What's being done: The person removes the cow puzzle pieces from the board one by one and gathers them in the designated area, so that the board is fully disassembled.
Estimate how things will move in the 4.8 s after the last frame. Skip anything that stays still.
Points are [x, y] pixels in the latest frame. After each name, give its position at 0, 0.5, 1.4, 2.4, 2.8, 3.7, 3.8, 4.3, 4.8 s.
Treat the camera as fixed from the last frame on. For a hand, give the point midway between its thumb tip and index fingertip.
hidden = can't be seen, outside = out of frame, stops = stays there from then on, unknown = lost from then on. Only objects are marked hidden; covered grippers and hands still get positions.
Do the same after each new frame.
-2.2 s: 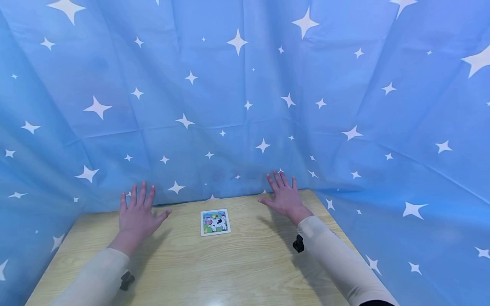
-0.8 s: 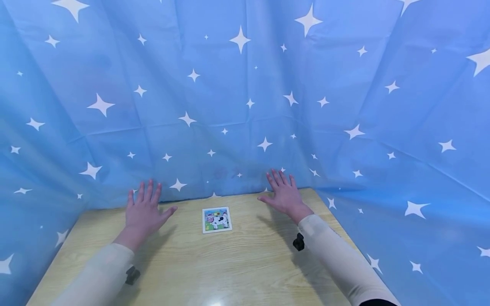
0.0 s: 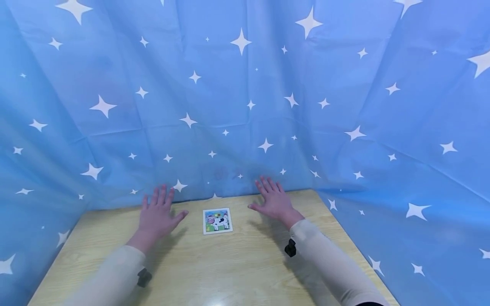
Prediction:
left hand: [185, 200] [197, 205] unknown
right hand: [259, 193] [250, 199] [237, 208] [224, 216] [216, 217] [213, 216] stops

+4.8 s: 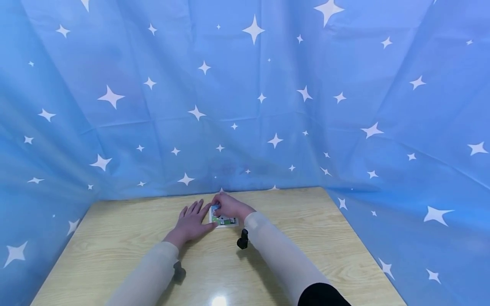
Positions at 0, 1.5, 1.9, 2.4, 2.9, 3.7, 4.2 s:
blue corner puzzle piece: [216, 207] [219, 204] [228, 201] [239, 203] [244, 204] stops
right hand: [218, 210] [223, 206] [233, 203] [246, 204] [251, 205] stops

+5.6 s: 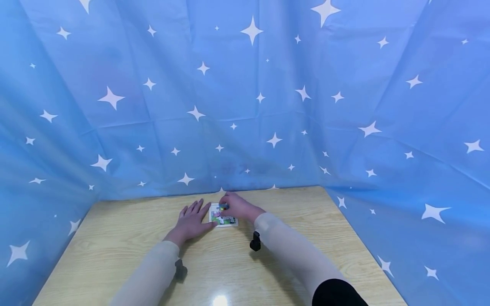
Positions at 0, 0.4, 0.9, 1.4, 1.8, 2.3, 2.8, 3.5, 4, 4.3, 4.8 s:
blue and yellow edge puzzle piece: [222, 207] [222, 207] [222, 207] [222, 206] [223, 206] [223, 205] [226, 204] [233, 202] [246, 200] [251, 199] [254, 201]
right hand: [225, 210] [225, 211] [224, 211] [225, 209] [226, 208] [226, 207] [228, 207] [240, 204] [252, 201] [258, 199] [261, 202]

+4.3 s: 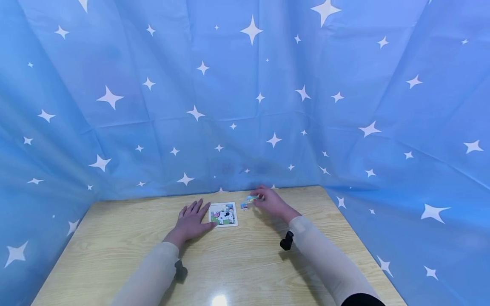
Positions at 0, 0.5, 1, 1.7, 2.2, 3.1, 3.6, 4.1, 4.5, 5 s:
right hand: [257, 200] [260, 202] [261, 206] [260, 206] [260, 206] [247, 204] [235, 208] [232, 211] stops

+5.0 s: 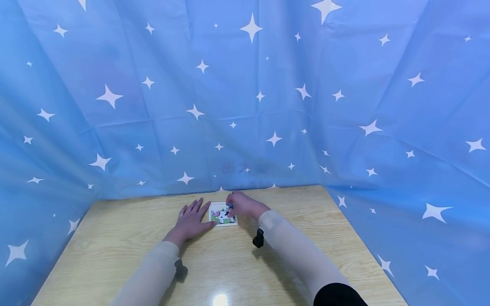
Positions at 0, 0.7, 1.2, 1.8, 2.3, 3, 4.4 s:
sky-blue corner puzzle piece: [230, 206] [230, 204] [230, 204] [230, 205] [234, 201] [247, 199] [263, 199]
right hand: [232, 211] [232, 209] [233, 209] [235, 207] [239, 202] [252, 201] [269, 200]

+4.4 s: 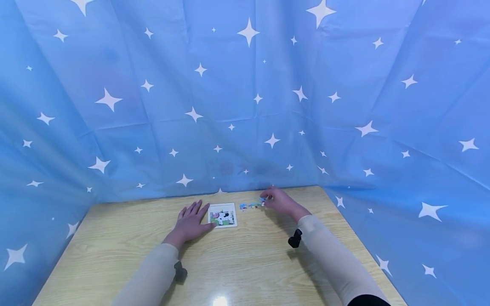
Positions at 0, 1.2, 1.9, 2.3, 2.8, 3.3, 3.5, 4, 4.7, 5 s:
right hand: [267, 201] [269, 206] [270, 204] [260, 203] [236, 209] [219, 214] stops

